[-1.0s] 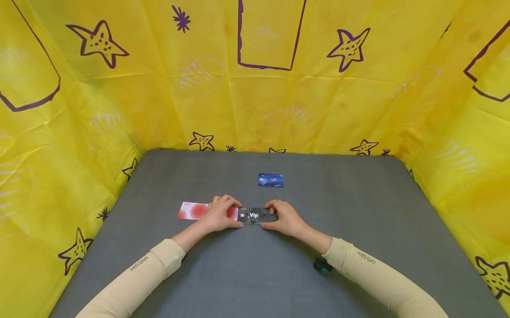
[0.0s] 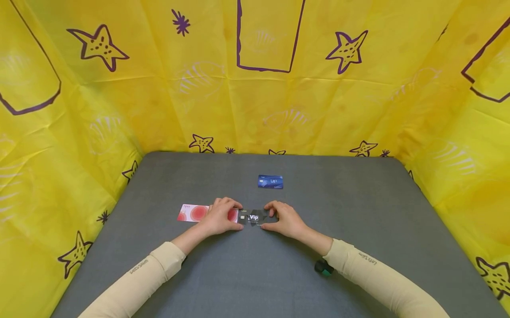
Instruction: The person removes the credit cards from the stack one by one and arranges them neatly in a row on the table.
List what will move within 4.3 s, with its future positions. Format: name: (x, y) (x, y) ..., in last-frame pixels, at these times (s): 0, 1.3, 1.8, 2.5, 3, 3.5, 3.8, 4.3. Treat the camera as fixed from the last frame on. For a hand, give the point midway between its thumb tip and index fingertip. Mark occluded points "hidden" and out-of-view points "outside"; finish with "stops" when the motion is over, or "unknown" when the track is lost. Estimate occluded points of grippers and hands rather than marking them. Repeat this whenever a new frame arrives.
left hand: (239, 219) (255, 207) (256, 197) (258, 186) (258, 183) stops
right hand: (260, 220) (271, 209) (276, 196) (279, 185) stops

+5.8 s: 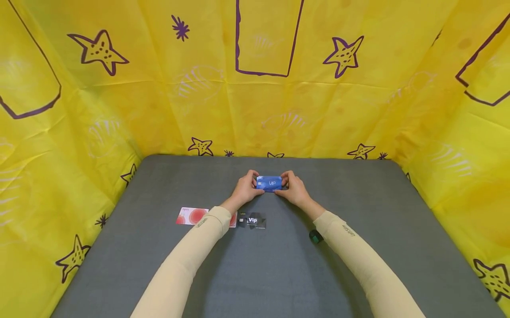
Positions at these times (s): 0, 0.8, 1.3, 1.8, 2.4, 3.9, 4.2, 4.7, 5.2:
blue VIP card: (269, 183) (271, 190) (274, 198) (278, 210) (282, 218) (281, 222) stops
left hand: (258, 184) (258, 191) (261, 200) (265, 212) (269, 221) stops
right hand: (276, 185) (278, 192) (281, 201) (287, 213) (290, 222) stops

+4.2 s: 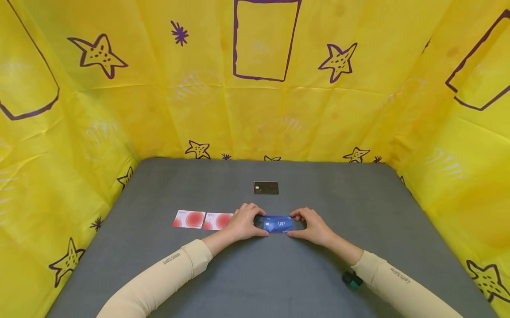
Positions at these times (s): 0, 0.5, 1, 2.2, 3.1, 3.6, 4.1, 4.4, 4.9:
left hand: (265, 227) (265, 227) (265, 226) (254, 198) (253, 188) stops
right hand: (286, 228) (286, 227) (286, 226) (273, 203) (274, 188) stops

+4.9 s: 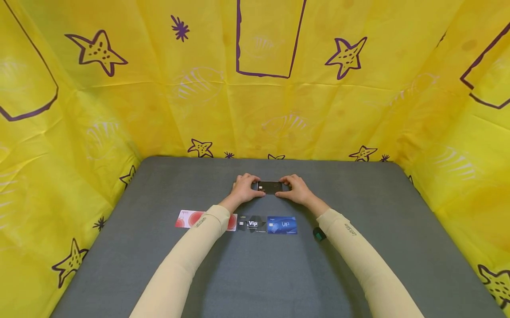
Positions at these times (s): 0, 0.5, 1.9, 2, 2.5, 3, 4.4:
plain black credit card: (270, 187) (270, 186) (269, 188) (270, 190) (271, 201) (273, 215) (286, 229)
left hand: (260, 187) (260, 188) (258, 188) (258, 190) (260, 201) (261, 218) (274, 231)
right hand: (275, 188) (276, 188) (276, 190) (275, 192) (278, 203) (280, 217) (294, 232)

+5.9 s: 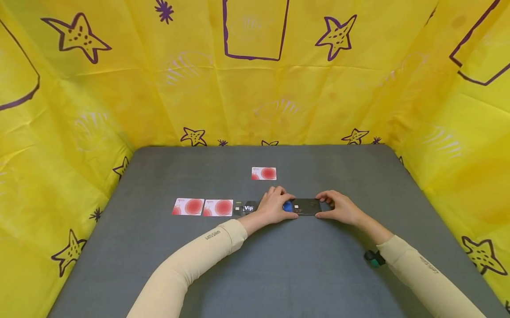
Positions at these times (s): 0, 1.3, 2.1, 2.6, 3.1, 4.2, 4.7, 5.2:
left hand: (295, 208) (291, 210) (268, 198) (255, 197) (250, 190) (251, 176) stops
right hand: (315, 208) (309, 206) (282, 196) (270, 196) (270, 189) (270, 176) stops

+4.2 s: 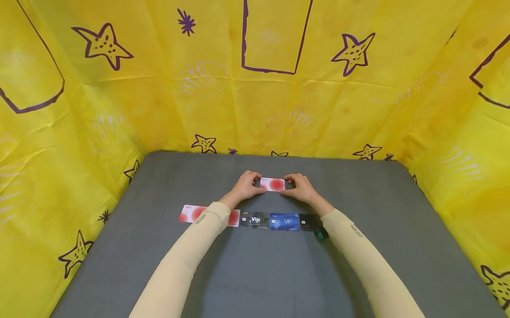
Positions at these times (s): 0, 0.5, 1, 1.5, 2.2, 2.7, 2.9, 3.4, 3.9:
white card with red circles: (273, 185) (273, 185) (273, 185) (272, 184) (272, 184) (274, 186) (274, 188) (274, 197) (276, 208)
left hand: (260, 185) (261, 185) (262, 184) (262, 184) (261, 184) (263, 187) (262, 189) (263, 197) (263, 209)
right hand: (280, 186) (279, 186) (280, 186) (280, 187) (280, 186) (281, 189) (281, 191) (282, 199) (284, 210)

